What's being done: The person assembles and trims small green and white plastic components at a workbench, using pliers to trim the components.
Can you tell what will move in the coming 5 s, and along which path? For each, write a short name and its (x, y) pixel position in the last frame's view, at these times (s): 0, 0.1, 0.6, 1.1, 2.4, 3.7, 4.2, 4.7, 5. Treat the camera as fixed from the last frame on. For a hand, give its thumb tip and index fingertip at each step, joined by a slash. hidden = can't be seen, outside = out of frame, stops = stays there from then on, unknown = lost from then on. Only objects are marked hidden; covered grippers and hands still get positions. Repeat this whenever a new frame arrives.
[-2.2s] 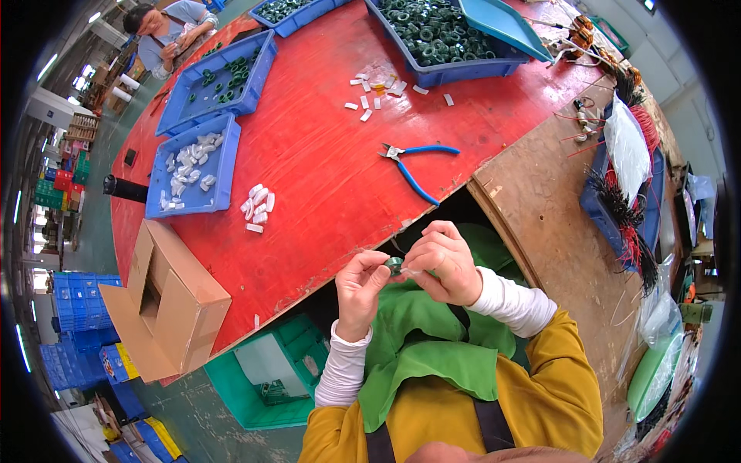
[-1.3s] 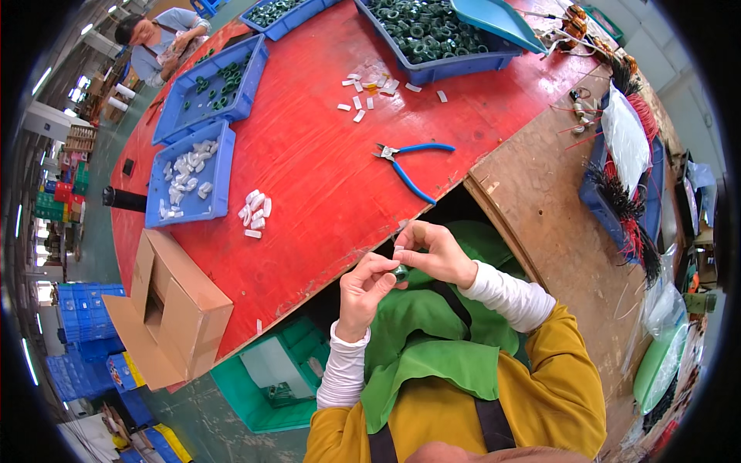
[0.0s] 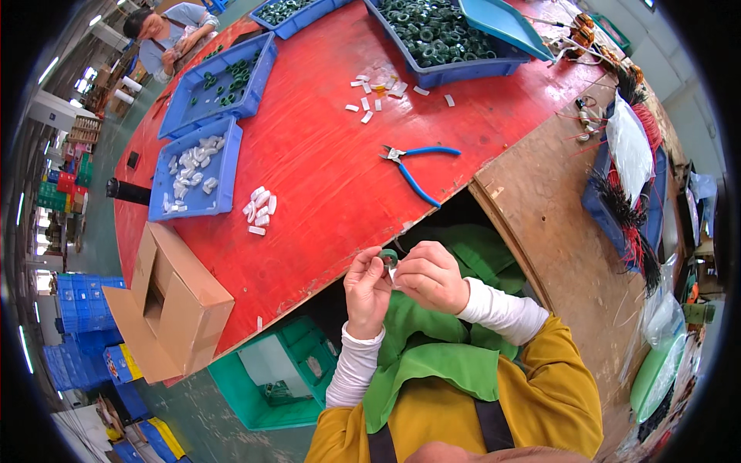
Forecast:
small green ring: (389, 257) (390, 258) (397, 266) (402, 274) (389, 259) (400, 271) (396, 266) (395, 261) (393, 254)
small white plastic piece: (393, 274) (396, 272) (399, 263) (403, 256) (394, 273) (403, 252) (393, 272) stops
left hand: (377, 262)/(381, 249) (377, 262)/(380, 249) (388, 269)/(393, 257) (394, 278)/(400, 267) (384, 266)/(388, 251) (390, 273)/(397, 263) (382, 270)/(387, 261) (387, 267)/(393, 253) (382, 261)/(385, 247)
right hand: (404, 284)/(406, 277) (404, 278)/(409, 273) (406, 253)/(415, 247) (404, 262)/(407, 252) (406, 277)/(403, 272) (405, 260)/(410, 252) (407, 274)/(403, 263) (407, 276)/(407, 260) (407, 278)/(409, 271)

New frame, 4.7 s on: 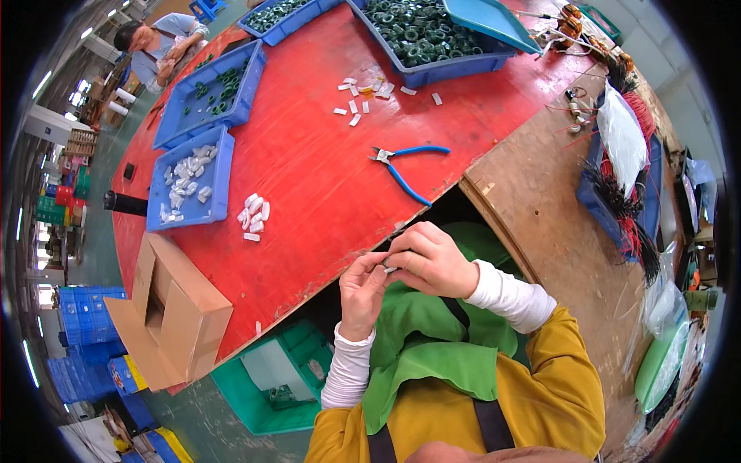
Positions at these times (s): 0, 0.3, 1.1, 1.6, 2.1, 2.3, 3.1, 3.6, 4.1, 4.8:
small green ring: (388, 262) (387, 254) (393, 269) (386, 263) (382, 259) (375, 256) (371, 252) (365, 251) (369, 260) (351, 251)
small white plastic piece: (390, 271) (390, 272) (397, 249) (390, 268) (385, 271) (378, 267) (376, 272) (364, 280) (358, 253) (359, 225)
left hand: (380, 267)/(386, 254) (375, 262)/(379, 248) (384, 271)/(390, 260) (379, 265)/(383, 257) (372, 261)/(379, 251) (368, 260)/(372, 252) (362, 258)/(361, 251) (358, 257)/(357, 250) (357, 259)/(359, 252) (356, 254)/(346, 246)
right hand: (401, 275)/(399, 260) (400, 278)/(402, 271) (397, 255)/(403, 250) (395, 255)/(389, 252) (391, 258)/(388, 244) (395, 248)/(400, 236) (386, 274)/(376, 261) (378, 280)/(372, 272) (366, 251)/(364, 247) (361, 228)/(365, 223)

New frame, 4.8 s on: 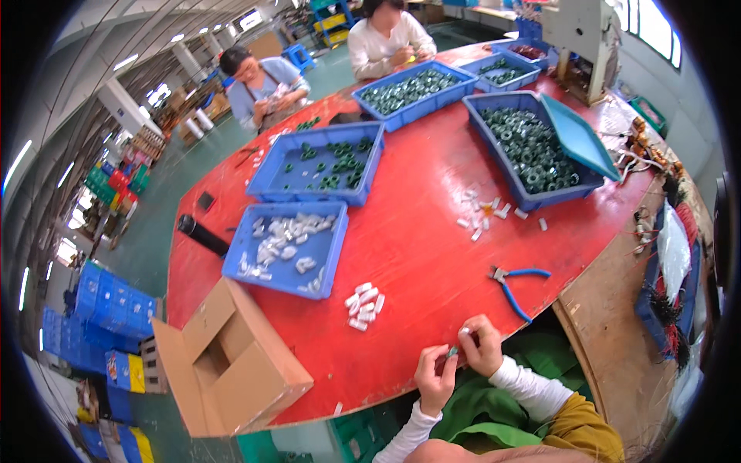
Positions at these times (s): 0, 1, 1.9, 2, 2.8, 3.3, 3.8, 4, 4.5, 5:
small green ring: (452, 353) (457, 354) (484, 358) (487, 359) (498, 367) (501, 367) (504, 367) (505, 371) (504, 376) (505, 381)
small white plastic piece: (464, 331) (472, 339) (496, 387) (499, 392) (520, 386) (521, 389) (530, 365) (528, 355) (512, 358) (505, 367)
left hand: (455, 356)/(449, 348) (455, 356)/(455, 350) (472, 363)/(477, 354) (473, 364)/(478, 355) (487, 372)/(491, 360) (491, 371)/(496, 362) (497, 372)/(499, 363) (500, 376)/(502, 367) (499, 380)/(504, 370) (498, 384)/(501, 376)
right hand: (464, 334)/(470, 330) (471, 349)/(475, 336) (499, 388)/(500, 384) (502, 387)/(503, 382) (514, 387)/(519, 380) (516, 390)/(521, 382) (522, 369)/(531, 362) (522, 360)/(529, 354) (510, 362)/(515, 355) (508, 368)/(502, 361)

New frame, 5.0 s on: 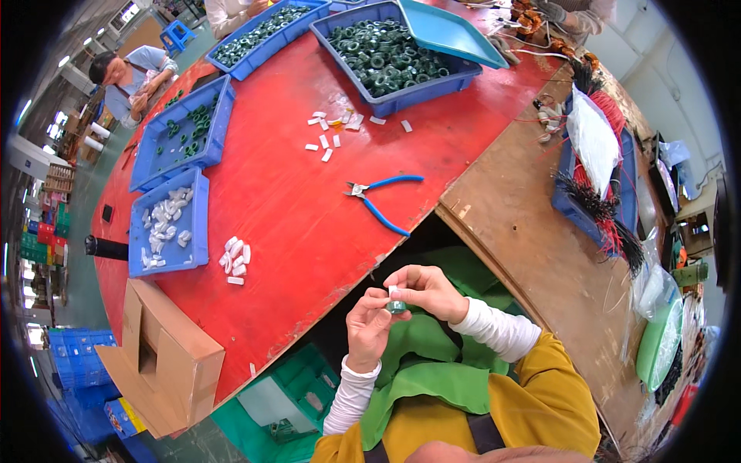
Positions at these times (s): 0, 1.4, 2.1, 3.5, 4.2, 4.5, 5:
small green ring: (396, 307) (383, 293) (378, 290) (388, 307) (385, 305) (378, 299) (377, 295)
small white plastic piece: (394, 291) (385, 303) (382, 304) hidden (385, 301) stops
left hand: (388, 312)/(388, 302) (374, 300)/(378, 291) (368, 293)/(370, 284) (380, 312)/(384, 301) (376, 307)/(384, 294) (370, 302)/(377, 288) (370, 298)/(375, 284)
right hand: (396, 292)/(389, 284) (393, 290)/(390, 279) (398, 314)/(394, 307) (385, 292)/(389, 285) (388, 291)/(385, 290) (389, 294)/(385, 289) (388, 301)/(386, 288)

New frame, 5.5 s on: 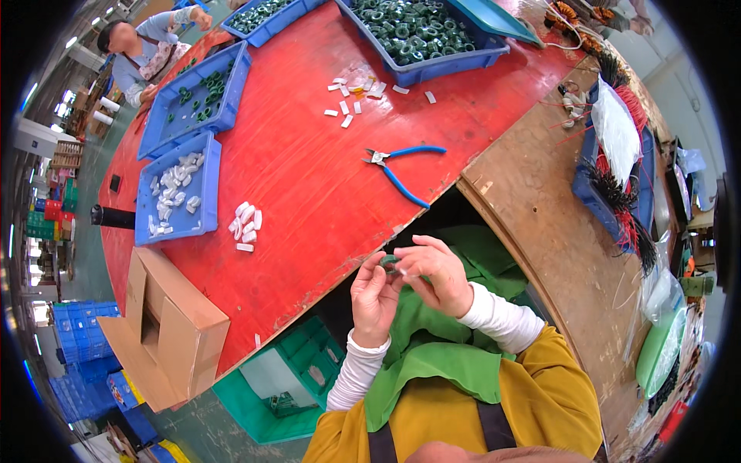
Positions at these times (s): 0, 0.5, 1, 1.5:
small green ring: (390, 263) (391, 270) (399, 279) (406, 288)
left hand: (377, 269)/(381, 255) (381, 275)/(383, 262) (393, 282)/(399, 273) (396, 291)/(402, 280)
right hand: (407, 276)/(413, 273) (410, 274)/(418, 268) (407, 265)/(414, 257) (409, 276)/(410, 270)

